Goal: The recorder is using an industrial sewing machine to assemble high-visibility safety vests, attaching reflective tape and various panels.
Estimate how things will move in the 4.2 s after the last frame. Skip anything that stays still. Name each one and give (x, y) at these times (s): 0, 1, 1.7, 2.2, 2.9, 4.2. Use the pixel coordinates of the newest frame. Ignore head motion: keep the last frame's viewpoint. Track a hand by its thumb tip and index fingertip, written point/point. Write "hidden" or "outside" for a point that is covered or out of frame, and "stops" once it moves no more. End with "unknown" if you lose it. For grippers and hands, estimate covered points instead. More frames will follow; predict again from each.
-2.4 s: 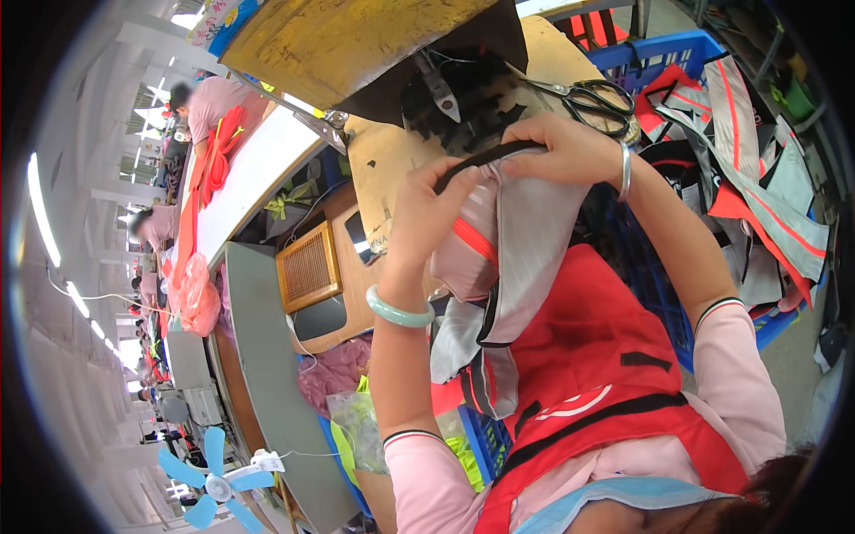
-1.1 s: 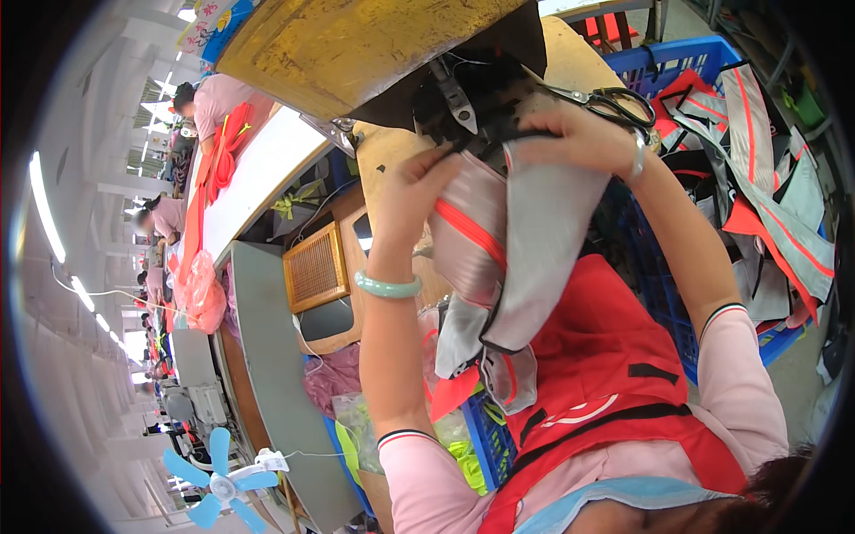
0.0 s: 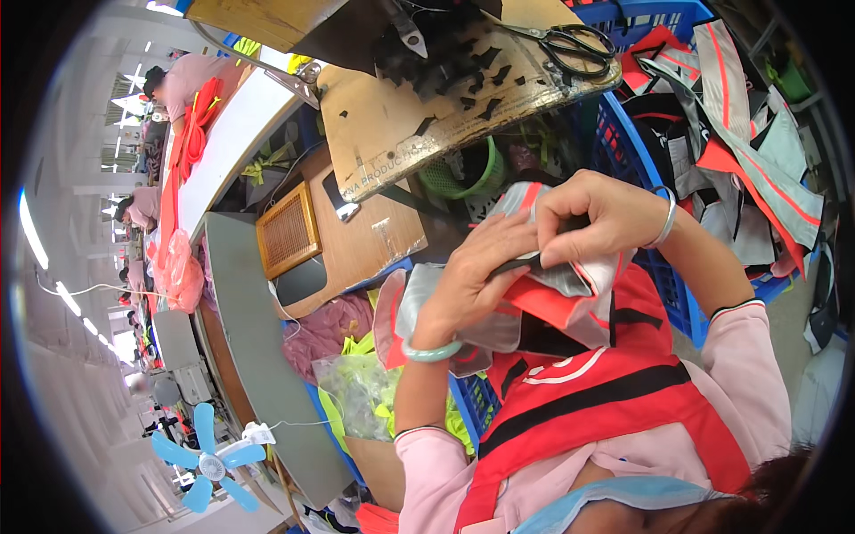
bunch of grey and orange vest panels joined by black binding: (528, 287) (479, 200) (470, 182) (467, 175) (503, 233) (512, 247)
left hand: (524, 266)/(538, 234) (426, 105)/(418, 129) (410, 81)/(408, 102) (407, 77)/(405, 97) (451, 166)/(450, 175) (458, 182)/(450, 167)
right hand: (551, 269)/(557, 251) (475, 108)/(482, 93) (449, 81)/(459, 71) (446, 74)/(455, 66) (602, 270)/(595, 260) (528, 157)/(536, 150)

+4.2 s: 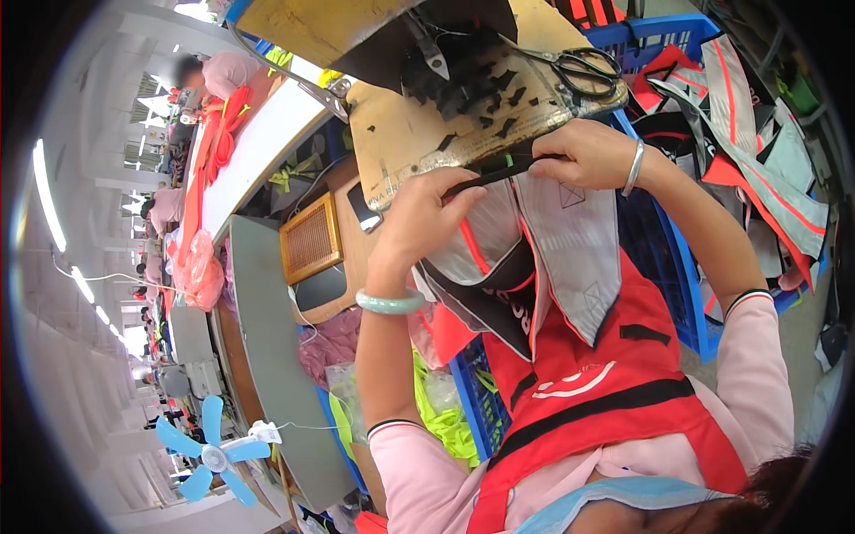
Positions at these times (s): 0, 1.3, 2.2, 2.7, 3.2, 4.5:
bunch of grey and orange vest panels joined by black binding: (524, 254) (493, 195) (491, 189) (497, 241) (495, 283) (470, 343)
grey vest panel with orange stripe and orange backing: hidden hidden hidden hidden (620, 244) (649, 234)
left hand: (476, 193)/(470, 179) (425, 107)/(427, 110) (423, 102)/(428, 110) (436, 190)/(431, 199) (452, 253)/(450, 248) (452, 363)/(450, 338)
right hand: (539, 171)/(547, 166) (477, 84)/(500, 92) (472, 77)/(504, 88) (549, 144)/(571, 145) (743, 166)/(740, 157) (534, 315)/(538, 293)

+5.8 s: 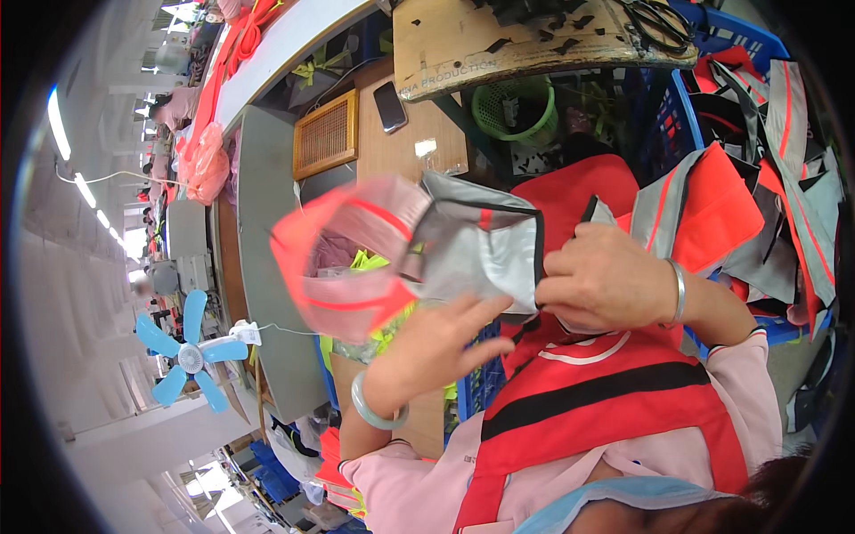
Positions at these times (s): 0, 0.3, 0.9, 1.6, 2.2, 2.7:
bunch of grey and orange vest panels joined by black binding: (434, 254) (476, 253) (513, 156) (504, 96) (497, 114) (531, 189)
grey vest panel with orange stripe and orange backing: (695, 214) (704, 205) (685, 171) (637, 142) (665, 124) hidden
left hand: (494, 334)/(506, 277) (550, 307)/(550, 271) (524, 72)/(520, 66) (496, 5)/(496, 8) (478, 34)/(481, 41) (496, 157)/(500, 156)
right hand: (558, 307)/(564, 296) (588, 294)/(591, 285) (587, 62)/(590, 55) outside (625, 18)/(624, 19) unknown

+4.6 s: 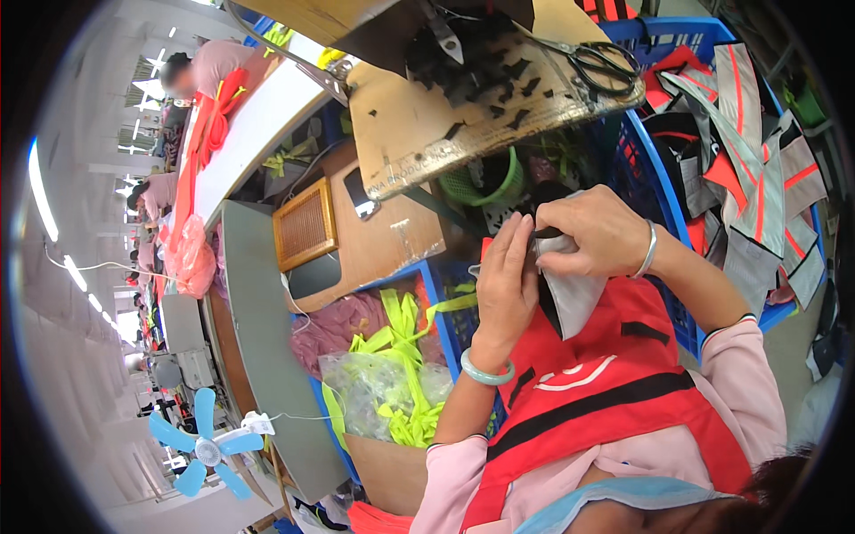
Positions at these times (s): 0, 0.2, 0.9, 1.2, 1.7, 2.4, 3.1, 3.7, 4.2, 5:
bunch of grey and orange vest panels joined by black binding: (561, 280) (559, 235) (480, 179) (479, 170) (478, 169) (490, 219) (551, 261) (535, 291) (506, 255) (489, 223)
left hand: (524, 262)/(525, 217) (490, 218)/(504, 180) (451, 107)/(448, 108) (450, 96)/(447, 96) (443, 94)/(439, 93) (450, 147)/(453, 150) (500, 232)/(486, 197) (497, 210)/(503, 187) (479, 163)/(480, 157) (457, 92)/(454, 99)
right hand: (554, 252)/(555, 230) (545, 197)/(546, 174) (500, 96)/(507, 82) (493, 85)/(498, 70) (487, 81)/(491, 69) (555, 170)/(547, 162) (594, 192)/(584, 176) (545, 198)/(543, 186) (541, 152)/(540, 136) (496, 78)/(498, 75)

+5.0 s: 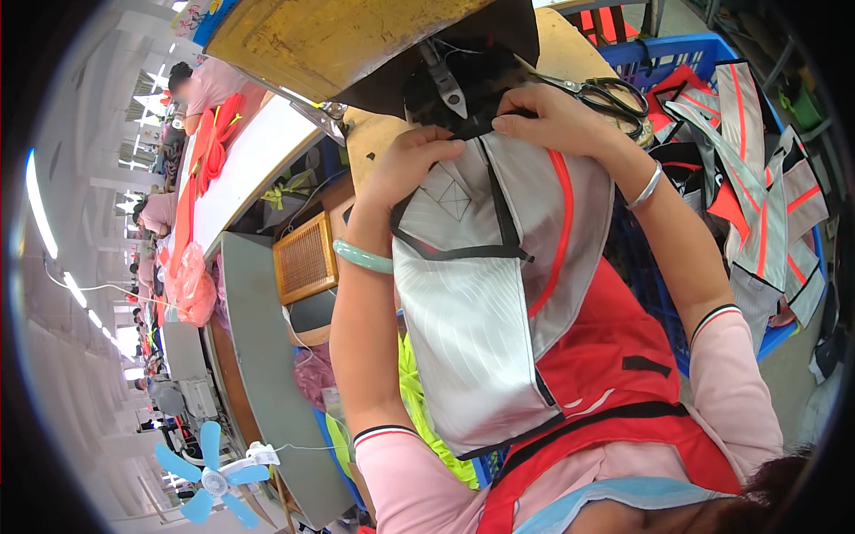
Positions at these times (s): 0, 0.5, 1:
left hand: (458, 144)/(454, 147) (450, 137)/(444, 132) (444, 130)/(440, 129)
right hand: (498, 128)/(500, 121) (492, 115)/(497, 116) (487, 108)/(491, 109)

